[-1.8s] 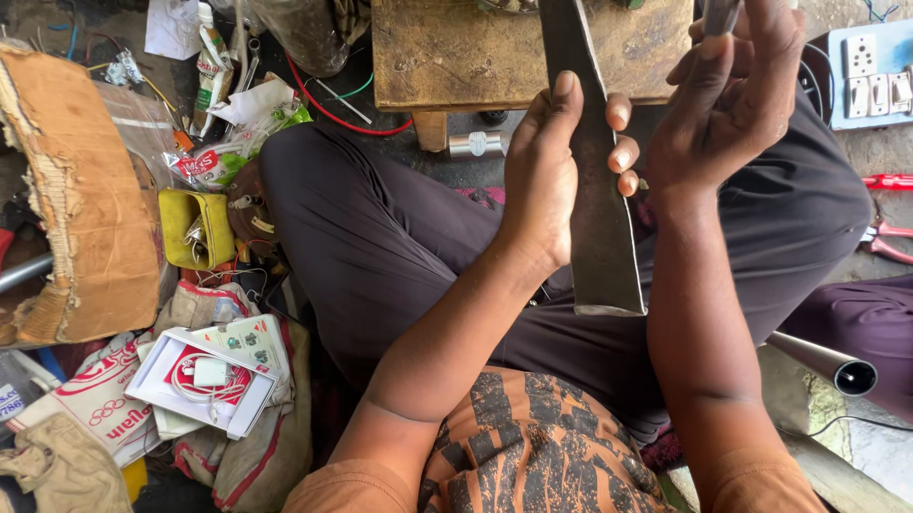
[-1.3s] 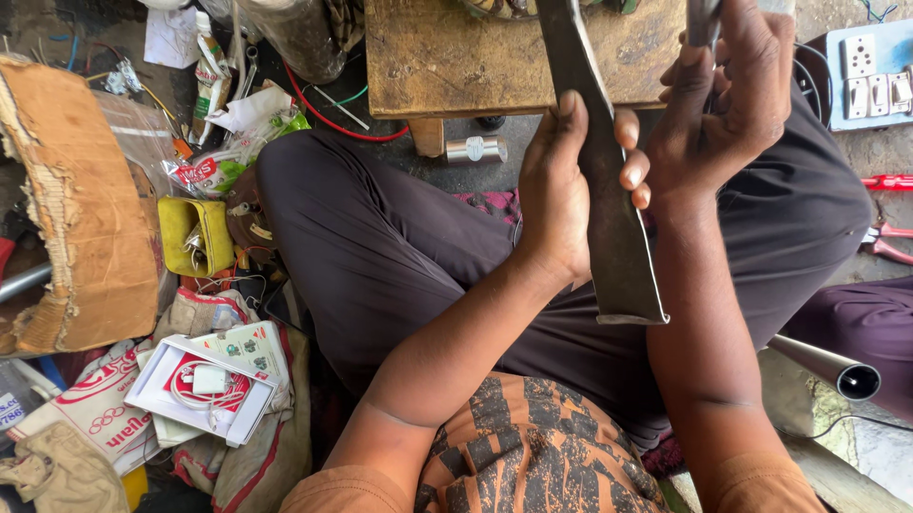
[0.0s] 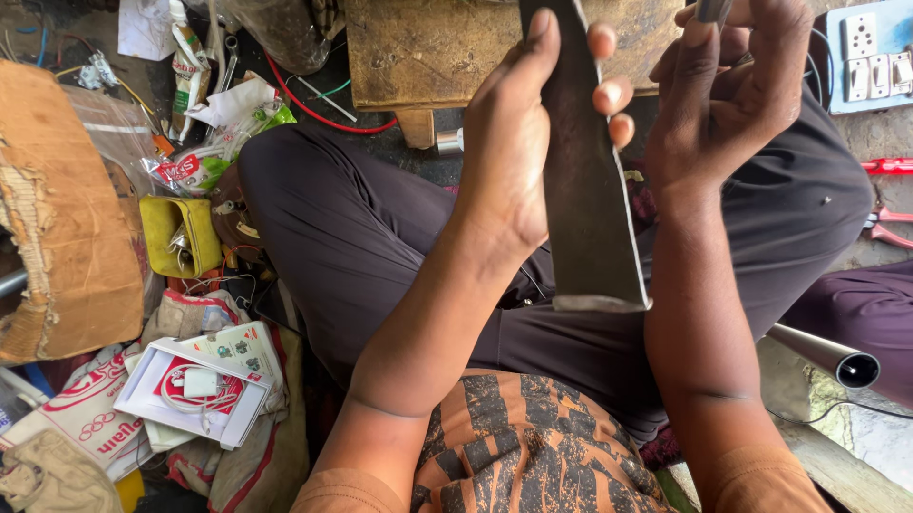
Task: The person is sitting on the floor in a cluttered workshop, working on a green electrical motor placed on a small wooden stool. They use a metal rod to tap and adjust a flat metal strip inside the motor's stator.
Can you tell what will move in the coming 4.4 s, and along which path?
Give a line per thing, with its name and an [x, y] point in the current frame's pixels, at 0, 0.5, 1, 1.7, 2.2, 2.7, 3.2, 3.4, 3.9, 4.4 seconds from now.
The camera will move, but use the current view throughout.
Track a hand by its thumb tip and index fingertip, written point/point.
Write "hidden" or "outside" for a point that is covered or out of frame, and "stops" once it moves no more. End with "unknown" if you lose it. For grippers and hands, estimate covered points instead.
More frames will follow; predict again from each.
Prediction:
dark flat metal strip: [573, 78] [581, 69] [580, 70] [589, 89] [574, 100] [572, 98] [575, 104] [589, 110] [603, 122] [601, 124]
shiny steel rod: [709, 14] [629, 18] [691, 9] [655, 12] [621, 25] [605, 19] [719, 6] [703, 18] [700, 21] [702, 9]
left hand: [540, 19]/[582, 26] [542, 17]/[589, 35] [540, 30]/[580, 46] [553, 37]/[591, 48] [540, 37]/[583, 47] [535, 42]/[580, 48] [542, 58]/[577, 71] [558, 65]/[587, 82] [564, 91]/[598, 102] [559, 88]/[592, 112]
right hand: [706, 15]/outside [688, 23]/[668, 14] [676, 29]/outside [677, 15]/outside [635, 52]/[633, 1] [638, 43]/outside [722, 15]/outside [703, 18]/outside [705, 18]/outside [707, 16]/outside

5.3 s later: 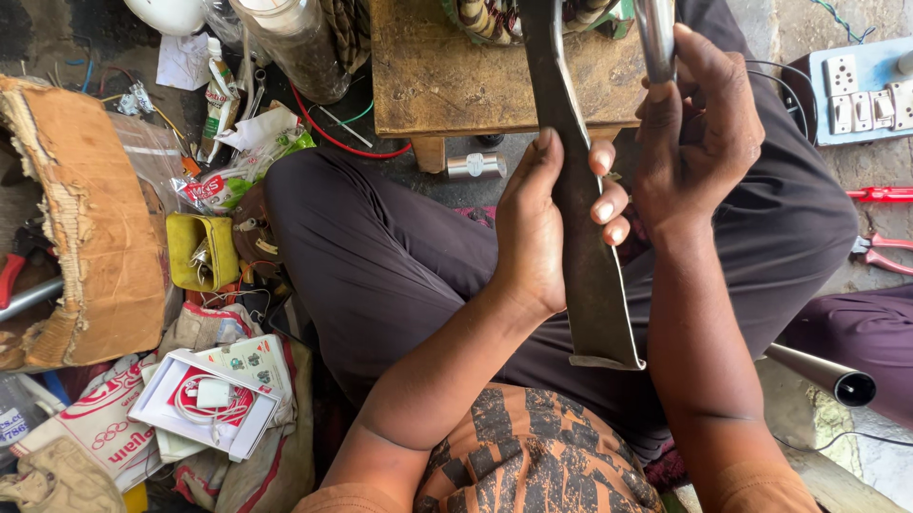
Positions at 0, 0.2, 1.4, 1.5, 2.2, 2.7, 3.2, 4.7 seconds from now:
dark flat metal strip: [579, 171] [578, 167] [564, 159] [563, 157] [585, 180] [579, 211] [610, 262] [546, 304]
shiny steel rod: [660, 71] [674, 70] [601, 42] [646, 27] [666, 70] [603, 148] [624, 225] [498, 227]
green electric motor: [525, 14] [525, 14] [525, 14] [525, 14] [525, 14] [525, 14] [525, 14] outside
left hand: [544, 128]/[576, 146] [545, 120]/[577, 132] [530, 104]/[567, 110] [533, 104]/[568, 118] [553, 134]/[581, 146] [581, 242]/[596, 242] [515, 117]/[432, 80] outside
right hand: [671, 75]/[680, 41] [683, 73]/[695, 37] [648, 69]/[631, 33] [669, 61]/[658, 22] [672, 76]/[694, 33] [575, 175]/[602, 102] [593, 232]/[606, 188] [506, 261]/[495, 227]

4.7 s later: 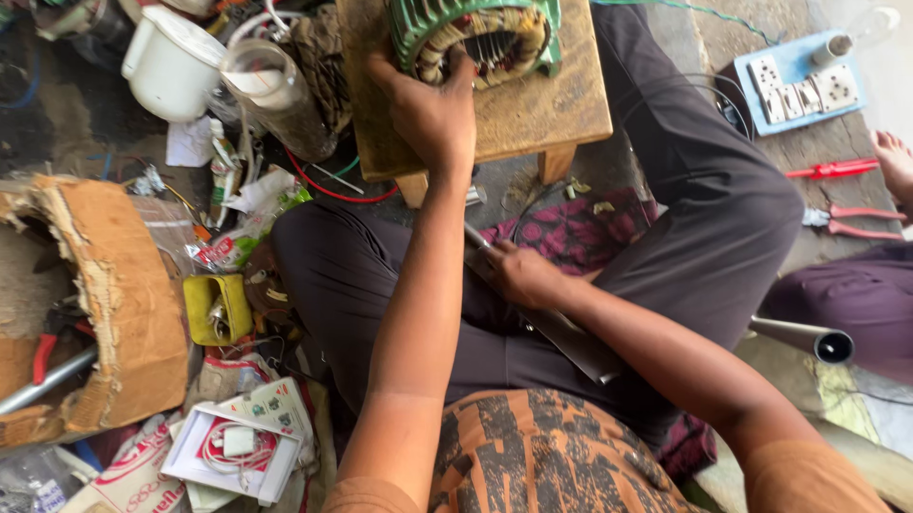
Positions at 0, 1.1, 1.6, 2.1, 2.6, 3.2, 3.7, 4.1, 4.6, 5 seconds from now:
dark flat metal strip: [539, 313] [544, 315] [537, 312] [532, 310] [533, 307] [543, 318] [550, 326] [575, 319] [562, 255] [548, 212]
shiny steel rod: [485, 248] [516, 253] [504, 242] [503, 241] [501, 238] [531, 297] [561, 313] [593, 323] [620, 282] [589, 210]
green electric motor: [475, 23] [498, 14] outside outside outside [490, 57] stops
left hand: [460, 51]/[397, 45] [483, 69]/[446, 61] [462, 82]/[403, 49] [485, 84]/[449, 74] [478, 91]/outside [466, 169]/[419, 118] [444, 179]/[422, 149] [454, 203]/[448, 182] [520, 304]/[514, 269] [537, 256]/[572, 250]
right hand: [497, 278]/[482, 248] [520, 247]/[528, 231] [508, 255]/[514, 239] [514, 242]/[511, 235] [515, 238]/[511, 230] [527, 318]/[521, 277] [541, 319]/[552, 306] [590, 340]/[589, 325] [587, 286]/[595, 284] [553, 210]/[567, 215]

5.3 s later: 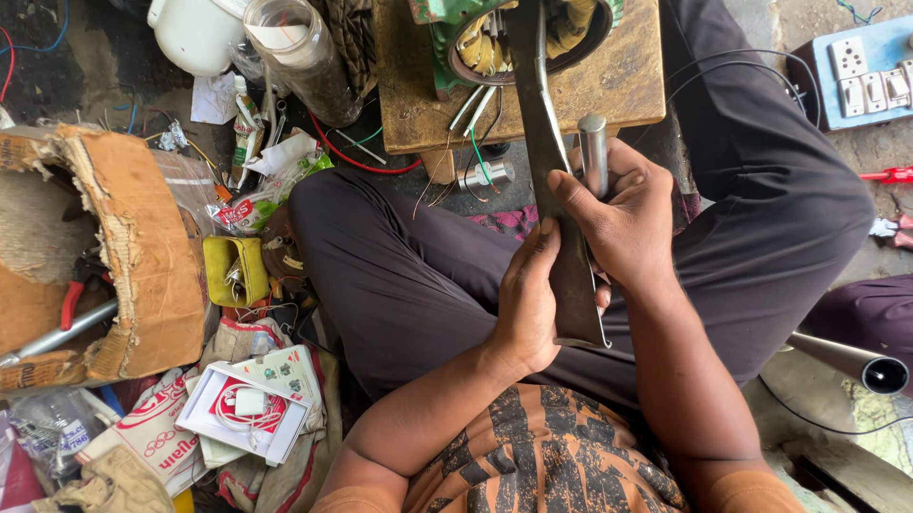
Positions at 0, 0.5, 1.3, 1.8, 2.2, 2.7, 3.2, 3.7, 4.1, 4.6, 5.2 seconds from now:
dark flat metal strip: [552, 174] [551, 154] [548, 170] stops
shiny steel rod: [596, 171] [594, 144] [574, 128] [567, 127] [569, 127] [633, 107] [574, 123] [573, 125] [572, 118] [574, 118] [630, 101]
left hand: [547, 219]/[585, 230] [546, 203]/[577, 217] [551, 219]/[574, 233] [547, 216]/[573, 235] [548, 217]/[574, 235] [543, 214]/[566, 235] [548, 215]/[573, 230] stops
right hand: [556, 176]/[572, 176] [552, 162]/[565, 154] [570, 144]/[578, 94] [565, 150]/[576, 98] [566, 148]/[578, 97] [616, 133]/[656, 77] [571, 141]/[576, 114] [586, 142]/[583, 103] [585, 140]/[582, 98] [584, 141]/[583, 100] [633, 113]/[650, 70]

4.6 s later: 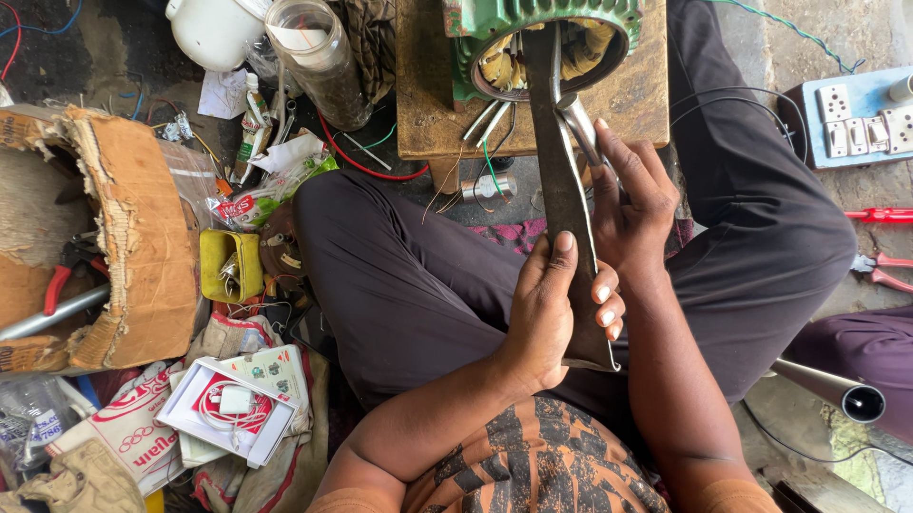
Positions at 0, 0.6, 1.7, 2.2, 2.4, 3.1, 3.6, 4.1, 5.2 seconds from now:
shiny steel rod: [589, 141] [646, 130] [640, 130] [645, 128] [642, 130] [622, 123] [591, 122] [646, 115] [625, 110]
right hand: [597, 164]/[600, 124] [648, 141]/[668, 102] [638, 140]/[657, 105] [643, 140]/[664, 103] [642, 141]/[662, 104] [630, 138]/[639, 100] [608, 145]/[602, 111] [646, 132]/[667, 94] [634, 136]/[641, 94]

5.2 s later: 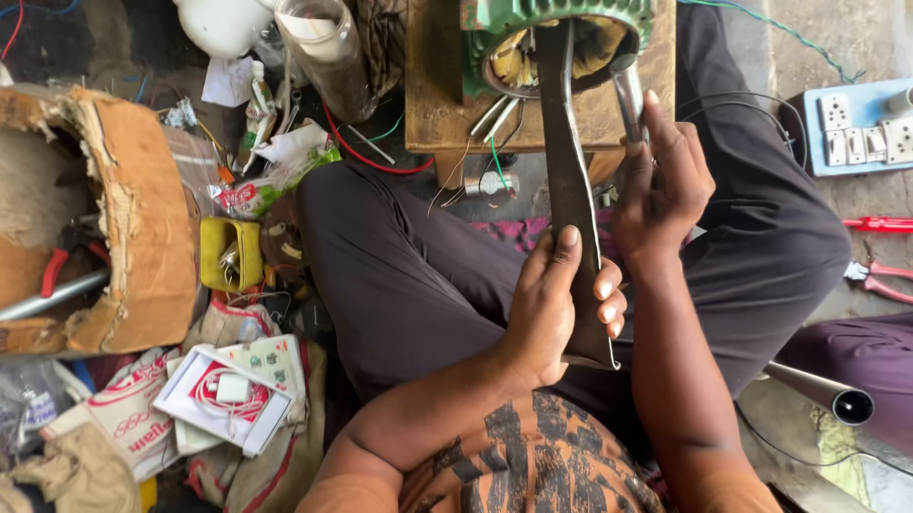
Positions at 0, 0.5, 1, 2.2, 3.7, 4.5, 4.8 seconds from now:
dark flat metal strip: [569, 185] [570, 190] [569, 192] [569, 192] [571, 207] stops
shiny steel rod: [633, 120] [676, 124] [669, 128] [638, 122] [594, 129] [610, 120] [592, 119]
left hand: [568, 232]/[585, 255] [569, 233]/[590, 252] [569, 235]/[591, 254] [572, 233]/[591, 252] [566, 234]/[590, 257] [562, 174]/[594, 217] [560, 176]/[593, 222]
right hand: [640, 145]/[650, 105] [672, 143]/[704, 100] [667, 145]/[698, 104] [649, 138]/[657, 97] [607, 149]/[602, 108] [621, 138]/[618, 97] [605, 135]/[598, 93]

